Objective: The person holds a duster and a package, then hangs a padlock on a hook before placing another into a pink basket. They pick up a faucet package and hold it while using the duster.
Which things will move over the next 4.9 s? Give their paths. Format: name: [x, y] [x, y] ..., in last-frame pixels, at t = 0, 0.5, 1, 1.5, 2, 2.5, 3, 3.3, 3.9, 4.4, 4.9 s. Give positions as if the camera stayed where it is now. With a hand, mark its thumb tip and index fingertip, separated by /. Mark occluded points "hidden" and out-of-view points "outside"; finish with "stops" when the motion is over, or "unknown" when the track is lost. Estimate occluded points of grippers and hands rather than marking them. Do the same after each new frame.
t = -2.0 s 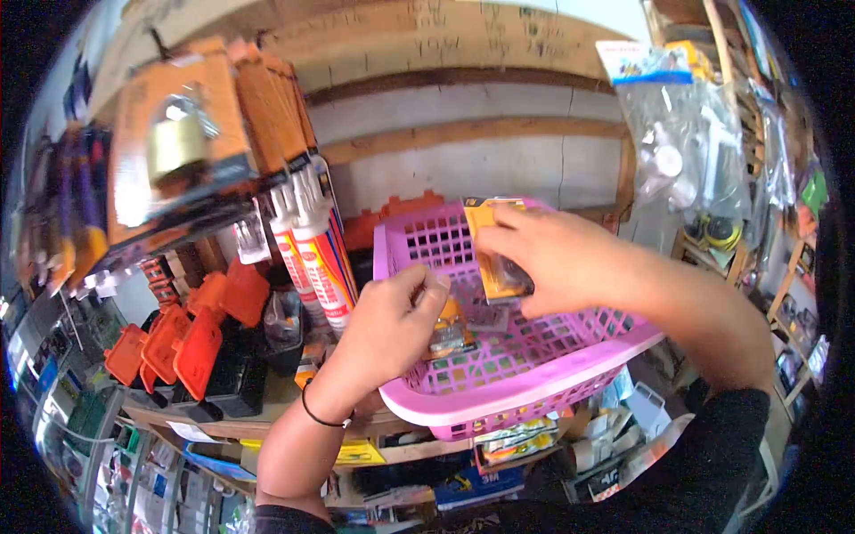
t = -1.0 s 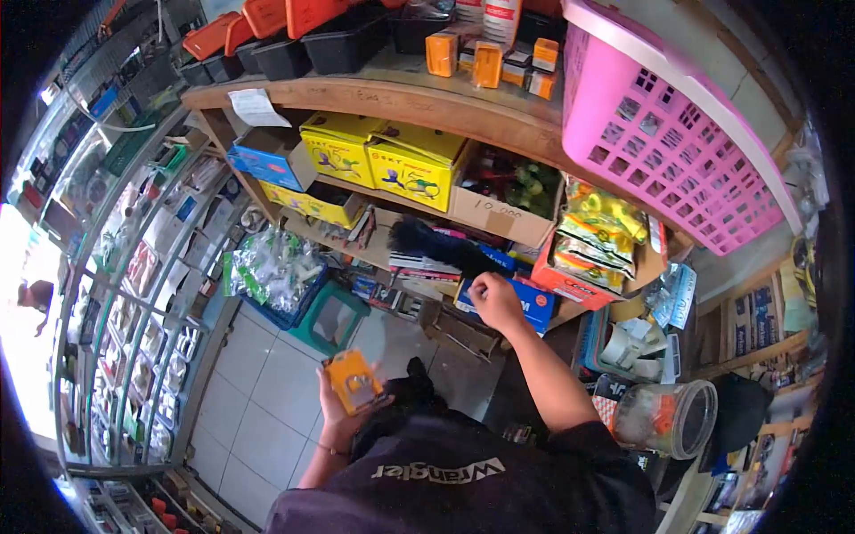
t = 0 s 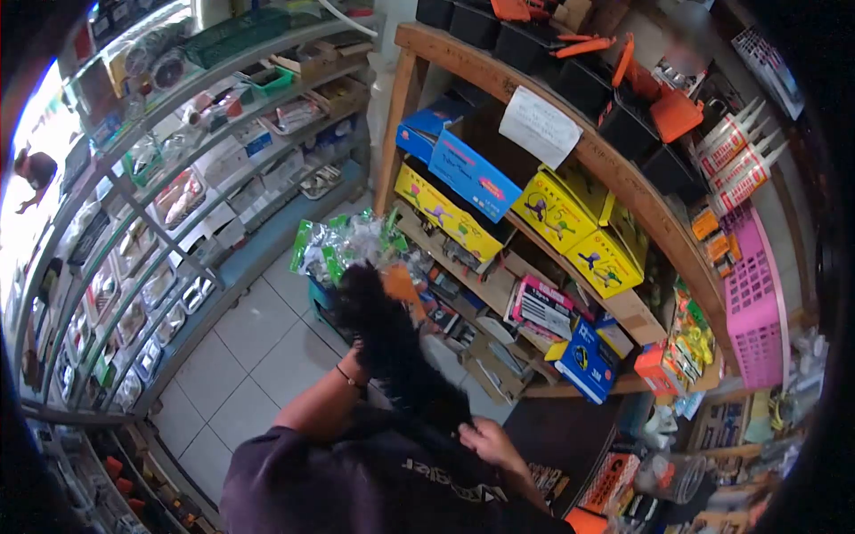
padlock in orange card package: [402, 292] [424, 294] [445, 296] [444, 295] [450, 303] [447, 302] [446, 312] [458, 311] [465, 316] [452, 310] [461, 301]
dark blue-black feather duster: [398, 354] [433, 319] [406, 350] [483, 346] [480, 350] [480, 347] [493, 352] [469, 370] [482, 367] [481, 363] [456, 355]
left hand: [367, 284]/[407, 274] [388, 237]/[444, 241] [422, 266]/[466, 271] [425, 263]/[470, 271] [432, 273]/[476, 288] [431, 272]/[476, 286] [431, 290]/[454, 301] [446, 295]/[456, 306] [460, 289]/[498, 302] [444, 289]/[483, 293] [441, 283]/[478, 283]
right hand: [462, 422]/[466, 435] [457, 422]/[456, 438] [452, 446]/[449, 458] [464, 445]/[461, 462] [458, 445]/[460, 460] [463, 445]/[456, 453] [475, 443]/[469, 461] [462, 445]/[459, 461] [474, 454]/[468, 465] [462, 453]/[458, 469] [458, 444]/[453, 456]

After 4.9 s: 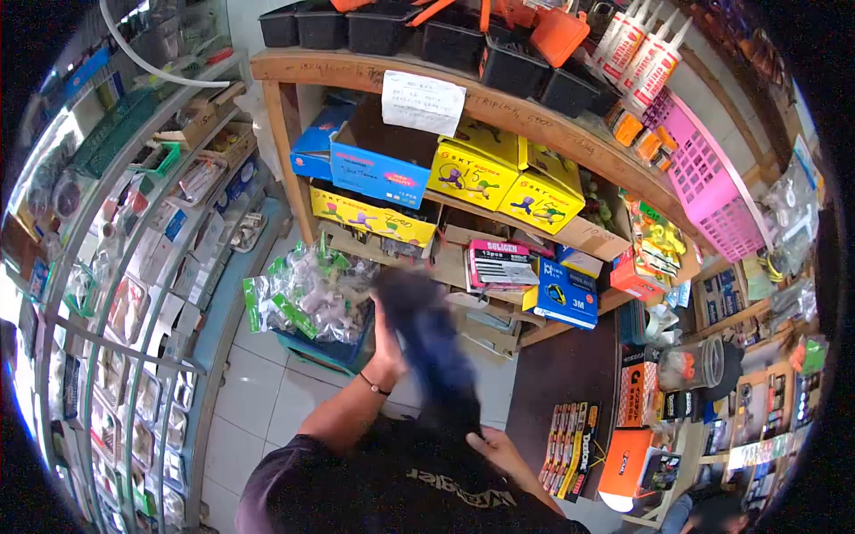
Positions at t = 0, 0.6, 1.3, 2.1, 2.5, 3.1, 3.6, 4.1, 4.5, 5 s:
padlock in orange card package: [419, 299] [434, 283] [473, 328] hidden hidden hidden hidden hidden hidden hidden
padlock in orange card package: hidden hidden hidden hidden hidden hidden hidden hidden [753, 179] [693, 166]
dark blue-black feather duster: [432, 352] [458, 311] [516, 260] hidden hidden hidden hidden [501, 258] stops
left hand: [386, 294]/[421, 278] [405, 274]/[443, 259] [433, 329]/[454, 323] outside unknown
right hand: [472, 431]/[473, 442] [501, 390]/[497, 397] [558, 286]/[561, 289] outside unknown

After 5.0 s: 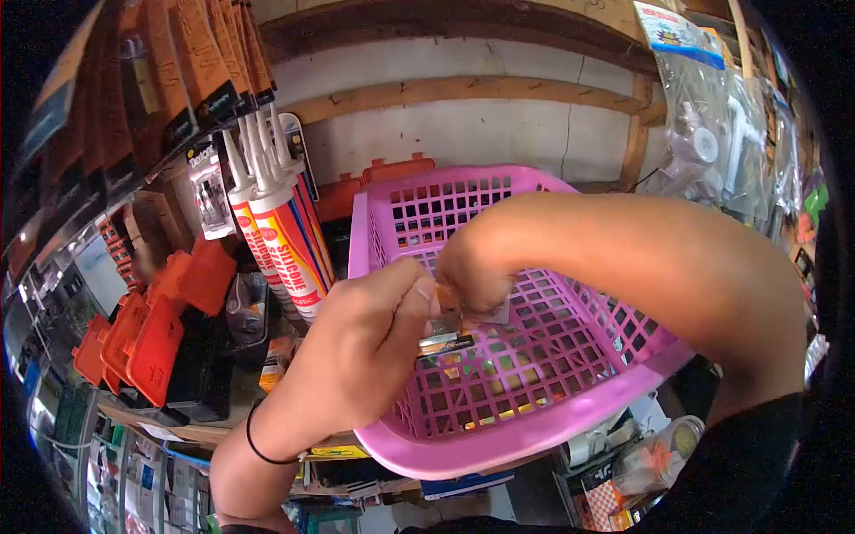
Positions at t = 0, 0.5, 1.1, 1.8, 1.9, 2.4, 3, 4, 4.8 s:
padlock in orange card package: [444, 324] [457, 345] [450, 447] outside outside outside outside hidden outside
dark blue-black feather duster: [365, 466] [365, 466] [365, 466] [365, 466] [365, 466] [365, 466] [367, 470] outside outside
left hand: [429, 286]/[423, 316] [416, 277]/[423, 313] [391, 267]/[406, 288] outside/[370, 529] outside outside outside outside outside
right hand: [474, 328]/[478, 306] [450, 364]/[439, 340] [448, 323]/[435, 313] outside outside outside [419, 486]/[423, 481] outside outside

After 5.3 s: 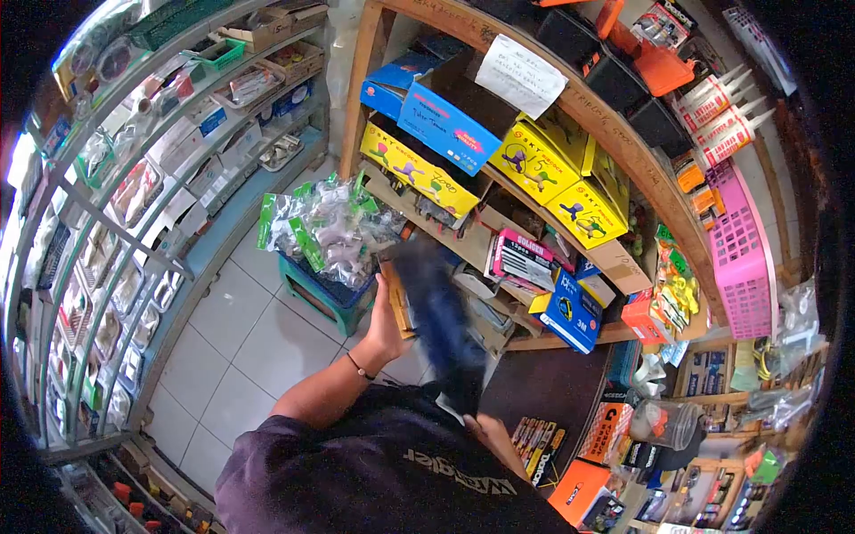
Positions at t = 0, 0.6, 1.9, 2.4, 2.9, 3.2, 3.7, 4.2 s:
padlock in orange card package: [398, 296] [415, 283] hidden [386, 316] [380, 294] [405, 280] [418, 270] hidden
dark blue-black feather duster: [441, 324] [409, 344] [420, 336] [422, 333] [431, 320] [405, 331] [416, 325] [445, 305]
left hand: [378, 275]/[423, 271] [384, 274]/[428, 273] [367, 287]/[408, 284] [361, 278]/[407, 266] [357, 273]/[406, 258] [361, 271]/[407, 258] [376, 267]/[418, 259] [417, 263]/[456, 251]
right hand: [465, 419]/[470, 426] [466, 418]/[468, 427] [451, 420]/[462, 433] [453, 419]/[463, 429] [449, 416]/[458, 425] [449, 414]/[457, 425] [456, 408]/[462, 419] [487, 392]/[488, 398]

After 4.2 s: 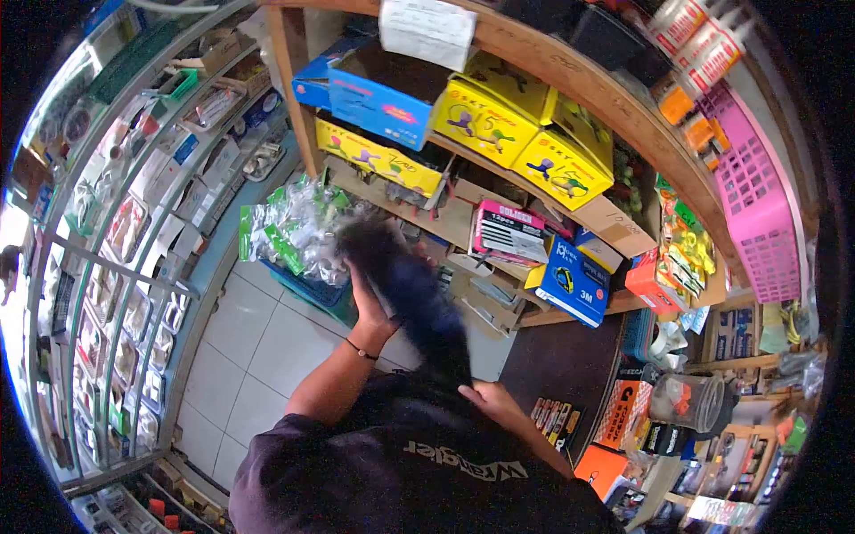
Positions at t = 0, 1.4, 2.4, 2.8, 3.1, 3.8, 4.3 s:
dark blue-black feather duster: [413, 294] [513, 228] [520, 227] stops
left hand: [354, 256]/[401, 236] [407, 304]/[428, 307] unknown
right hand: [463, 386]/[469, 391] [566, 260]/[572, 252] unknown

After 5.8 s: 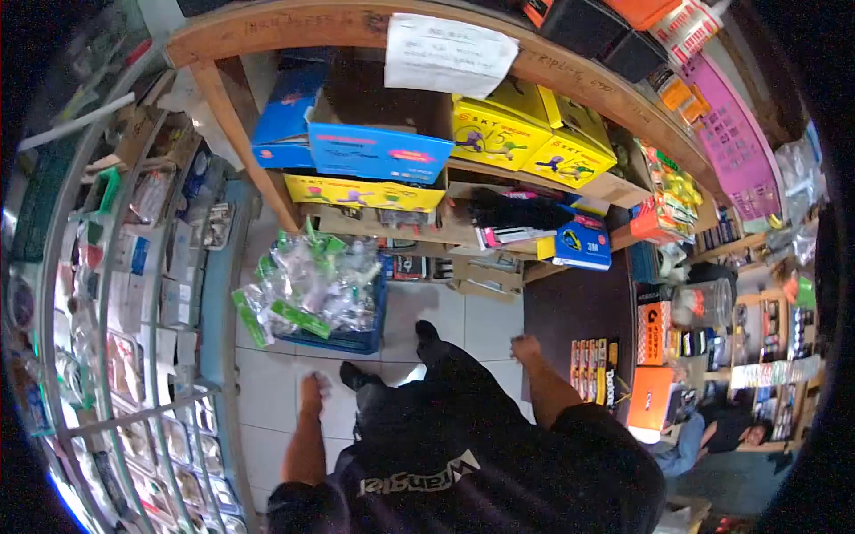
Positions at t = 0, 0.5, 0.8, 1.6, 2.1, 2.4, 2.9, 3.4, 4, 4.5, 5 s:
dark blue-black feather duster: [524, 211] [511, 212] [511, 215] [411, 337] [399, 321] [398, 313] [368, 301] [360, 312] [378, 316] [406, 329] [439, 341]
faucet in clear bag with green header: [262, 312] [262, 312] [262, 312] [262, 312] [262, 312] [262, 312] [252, 309] [265, 326] [267, 337] [271, 336] [274, 363]
left hand: [315, 375]/[321, 377] [420, 456]/[416, 454] [384, 435]/[380, 434] [302, 259]/[292, 263] [311, 254]/[283, 263] [311, 254]/[286, 263] [245, 297]/[231, 299] [262, 325]/[261, 326] [273, 342]/[268, 334] [269, 339]/[268, 329] [275, 376]/[271, 366]
right hand: [515, 340]/[513, 341] [562, 219]/[561, 203] [565, 223]/[562, 210] [471, 382]/[467, 373] [459, 369]/[460, 362] [450, 362]/[451, 353] [427, 349]/[429, 342] [419, 355]/[421, 346] [431, 362]/[433, 354] [457, 374]/[459, 366] [478, 387]/[478, 378]

